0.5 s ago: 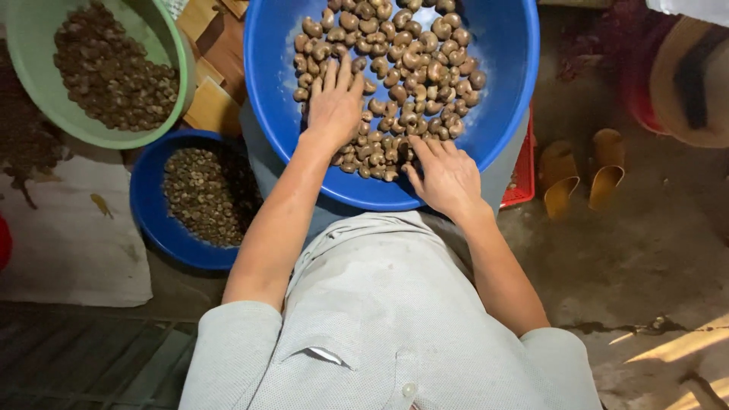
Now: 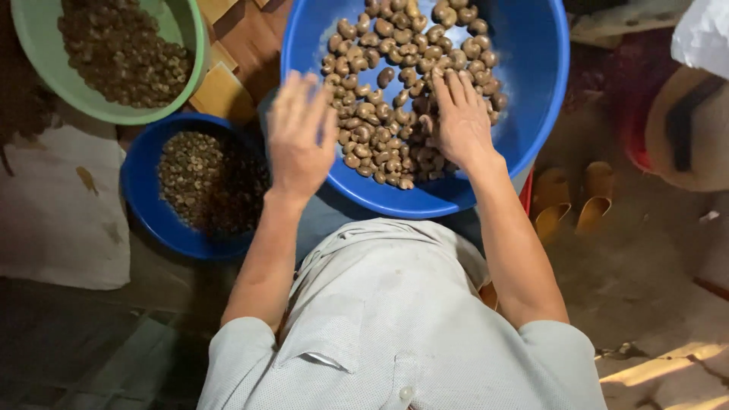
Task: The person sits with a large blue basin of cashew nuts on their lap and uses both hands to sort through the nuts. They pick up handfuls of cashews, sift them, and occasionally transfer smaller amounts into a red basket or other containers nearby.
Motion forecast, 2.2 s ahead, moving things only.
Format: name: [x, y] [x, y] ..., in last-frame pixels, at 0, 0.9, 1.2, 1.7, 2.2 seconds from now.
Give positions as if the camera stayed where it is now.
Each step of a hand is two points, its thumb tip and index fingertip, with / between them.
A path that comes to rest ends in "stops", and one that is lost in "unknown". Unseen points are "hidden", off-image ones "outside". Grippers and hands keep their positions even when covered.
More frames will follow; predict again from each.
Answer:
large blue basin of cashew nuts: [424, 80] [428, 86] [399, 72] [519, 161] [556, 282]
left hand: [333, 108]/[330, 88] [290, 82]/[290, 91] [283, 87]/[276, 83] [262, 75]/[255, 73] [257, 66]/[246, 61]
right hand: [426, 118]/[438, 80] [461, 203]/[457, 200] [457, 206]/[451, 197] [547, 283]/[537, 264] [509, 316]/[502, 311]

